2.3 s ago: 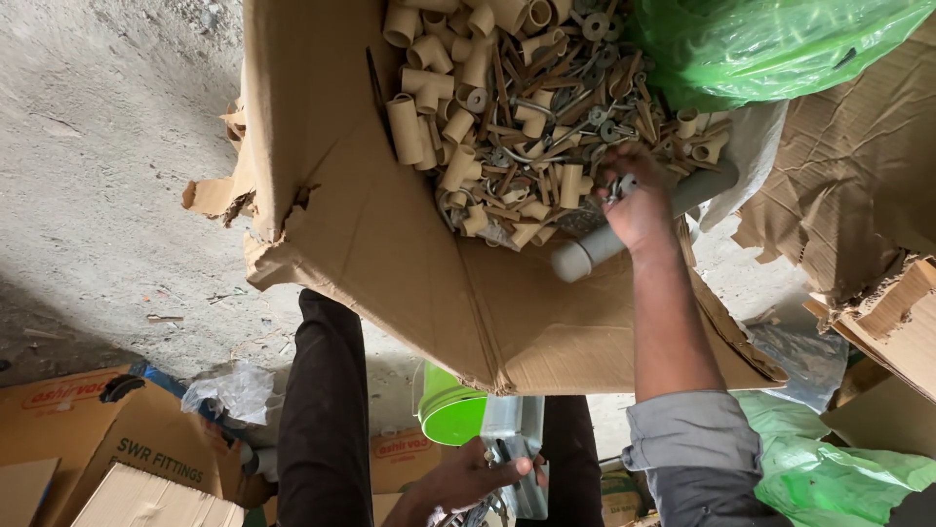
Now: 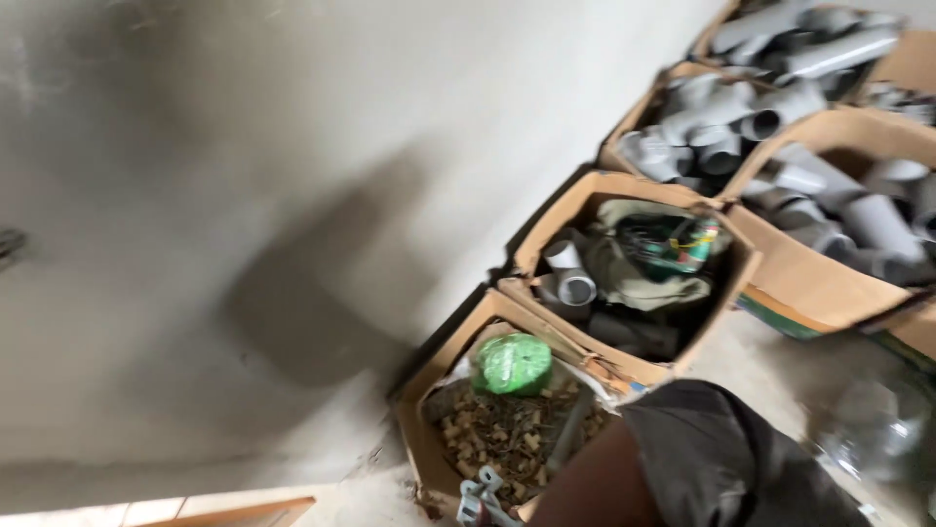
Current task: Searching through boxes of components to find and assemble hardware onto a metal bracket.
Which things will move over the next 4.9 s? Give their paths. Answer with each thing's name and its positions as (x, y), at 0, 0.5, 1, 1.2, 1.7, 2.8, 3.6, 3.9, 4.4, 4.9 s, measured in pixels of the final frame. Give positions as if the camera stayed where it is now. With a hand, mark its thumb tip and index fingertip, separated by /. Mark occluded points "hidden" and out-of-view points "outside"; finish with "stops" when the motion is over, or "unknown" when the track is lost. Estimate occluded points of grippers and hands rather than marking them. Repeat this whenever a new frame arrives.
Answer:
metal bracket with padlock and keys: (483, 501) (474, 491) (473, 501) outside outside (524, 470) (512, 469) (508, 468) (508, 466) (516, 468)
left hand: (429, 501)/(449, 504) (424, 514)/(447, 518) (467, 392)/(485, 401) (464, 441)/(486, 445) (484, 524)/(511, 515) (513, 461)/(538, 470) (511, 467)/(526, 468) (505, 465)/(520, 467) (503, 463)/(521, 465) (514, 466)/(527, 467)

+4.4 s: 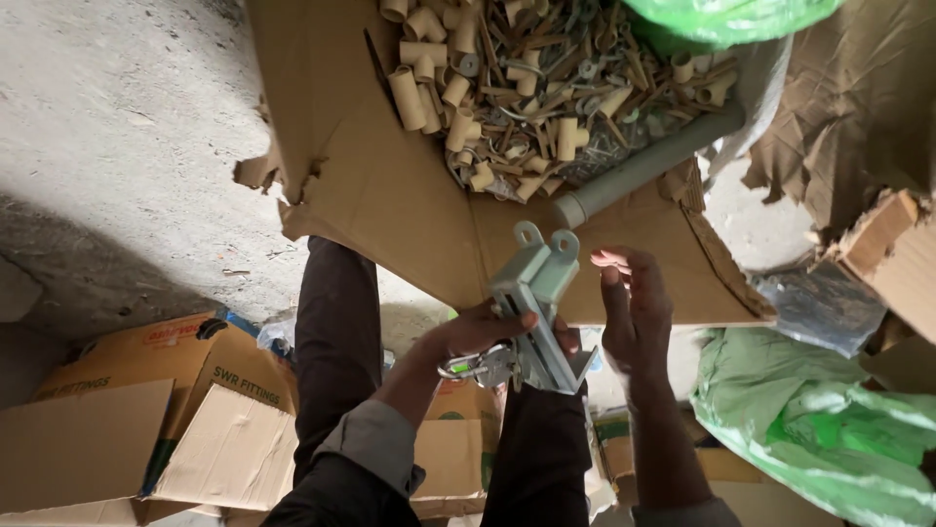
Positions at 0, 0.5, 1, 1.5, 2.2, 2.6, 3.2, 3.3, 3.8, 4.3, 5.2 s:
metal bracket with padlock and keys: (535, 313) (543, 314) (541, 308) (542, 306) (537, 304) (524, 304) (517, 301) (521, 302) (527, 301) stops
steel U-bolt: hidden hidden hidden (552, 133) (571, 192) (600, 245) (558, 272) stops
small steel nut: hidden hidden hidden hidden (561, 159) (606, 215) (570, 245) stops
left hand: (536, 320)/(561, 331) (548, 325)/(565, 327) (542, 320)/(565, 326) (543, 316)/(564, 321) (530, 299)/(556, 316) (507, 289)/(545, 310) (501, 289)/(551, 292) (505, 288)/(552, 296) (514, 288)/(555, 299) stops
right hand: (611, 268)/(607, 253) (572, 128)/(576, 112) (537, 125)/(540, 110) (582, 144)/(573, 147) (592, 200)/(574, 175) (607, 261)/(593, 242) (575, 275)/(562, 261) (573, 273)/(563, 262) (556, 255)/(565, 239) (556, 258)/(579, 217) (562, 261)/(590, 212)

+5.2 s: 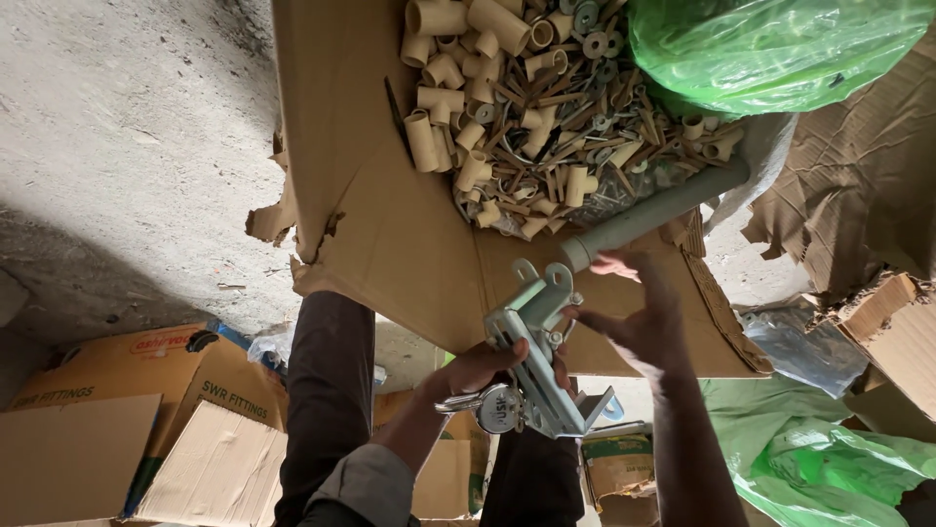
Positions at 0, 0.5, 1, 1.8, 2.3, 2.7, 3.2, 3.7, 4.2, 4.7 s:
right hand: (567, 313)/(596, 265) (589, 295)/(610, 255) (603, 293)/(645, 240) (562, 315)/(586, 251) (615, 275)/(650, 213) (611, 280)/(629, 233) (572, 314)/(572, 286) (557, 320)/(584, 282) (563, 319)/(584, 275) (572, 313)/(574, 285)

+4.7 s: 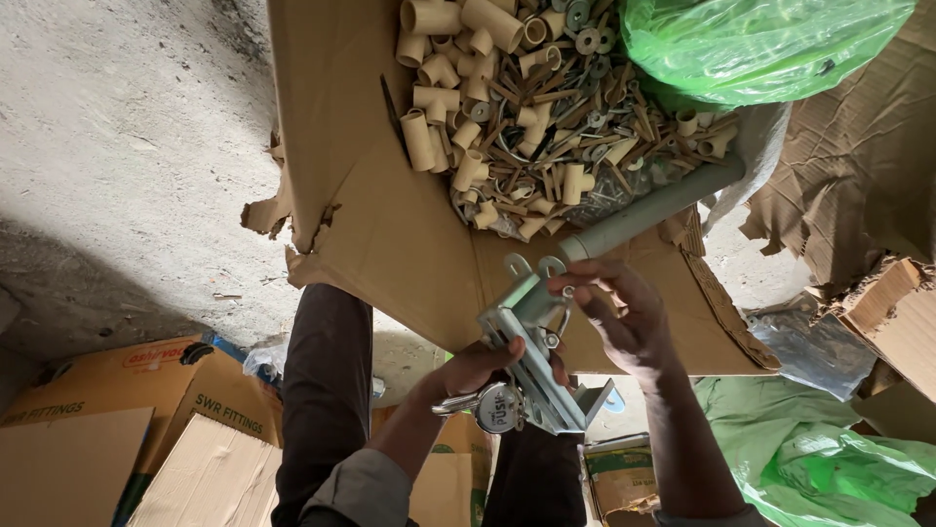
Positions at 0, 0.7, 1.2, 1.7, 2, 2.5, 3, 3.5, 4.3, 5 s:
metal bracket with padlock and keys: (528, 350) (528, 349) (531, 348) (533, 338) (533, 337) (533, 333) (535, 334) (537, 333) (537, 327) (538, 325)
flat steel washer: hidden hidden hidden hidden hidden (599, 244) (575, 288) (584, 286) (573, 277) (576, 282)
left hand: (518, 340)/(558, 353) (516, 340)/(552, 355) (519, 338)/(558, 346) (526, 333)/(558, 341) (524, 330)/(561, 341) (524, 329)/(560, 337) (529, 334)/(559, 341) (533, 335)/(561, 355) (534, 329)/(563, 344) (532, 327)/(563, 344)
right hand: (570, 303)/(571, 274) (560, 300)/(573, 279) (649, 204)/(649, 209) (591, 157)/(614, 143) (589, 158)/(608, 148) (599, 243)/(601, 252) (569, 292)/(596, 296) (579, 285)/(566, 287) (574, 278)/(557, 283) (601, 297)/(590, 271)

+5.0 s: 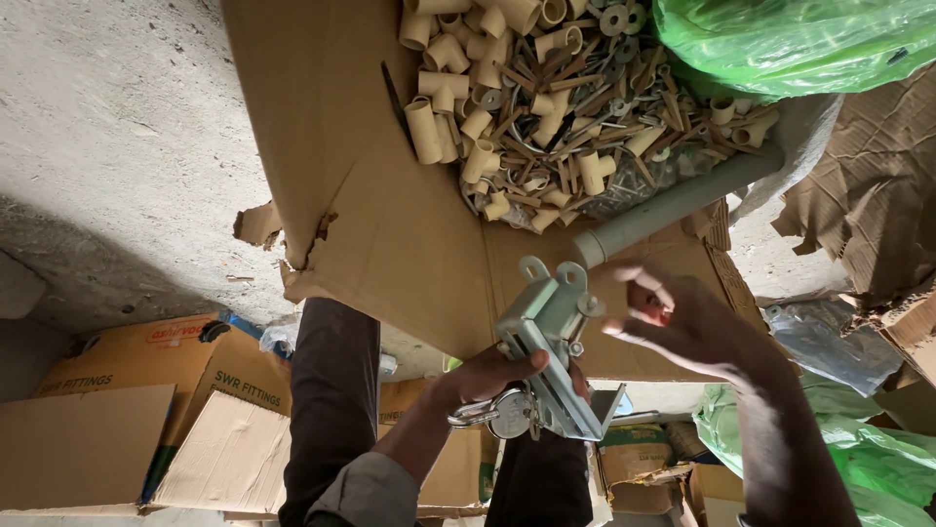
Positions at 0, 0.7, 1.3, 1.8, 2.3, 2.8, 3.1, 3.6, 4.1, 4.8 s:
small steel nut: hidden (587, 297) (587, 304) (595, 308) (593, 304) (600, 306) (600, 308) (602, 308) (596, 302) (605, 305)
right hand: (616, 319)/(606, 288) (584, 320)/(586, 298) (592, 327)/(589, 303) (599, 325)/(604, 313) (597, 317)/(587, 297) (605, 320)/(601, 302) (608, 322)/(604, 301) (607, 330)/(612, 305) (593, 322)/(605, 290) (588, 325)/(603, 286)

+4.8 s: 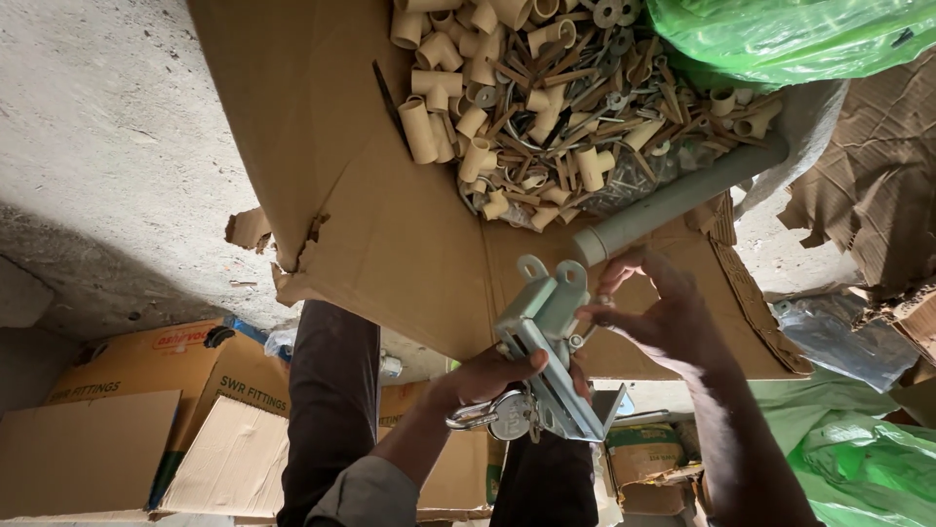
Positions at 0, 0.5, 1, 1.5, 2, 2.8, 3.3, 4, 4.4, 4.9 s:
left hand: (544, 355)/(574, 365) (543, 355)/(575, 372) (543, 353)/(580, 344) (542, 356)/(574, 378) (546, 356)/(577, 370) (546, 354)/(578, 361) (546, 358)/(574, 381) (542, 363)/(573, 374) (535, 364)/(575, 367) (542, 363)/(578, 362)
right hand: (587, 322)/(601, 282) (584, 323)/(593, 278) (589, 321)/(602, 284) (579, 328)/(588, 270) (594, 321)/(604, 284) (577, 327)/(605, 254) (575, 315)/(613, 267) (603, 222)/(597, 208) (497, 214)/(508, 173) (515, 242)/(521, 248)

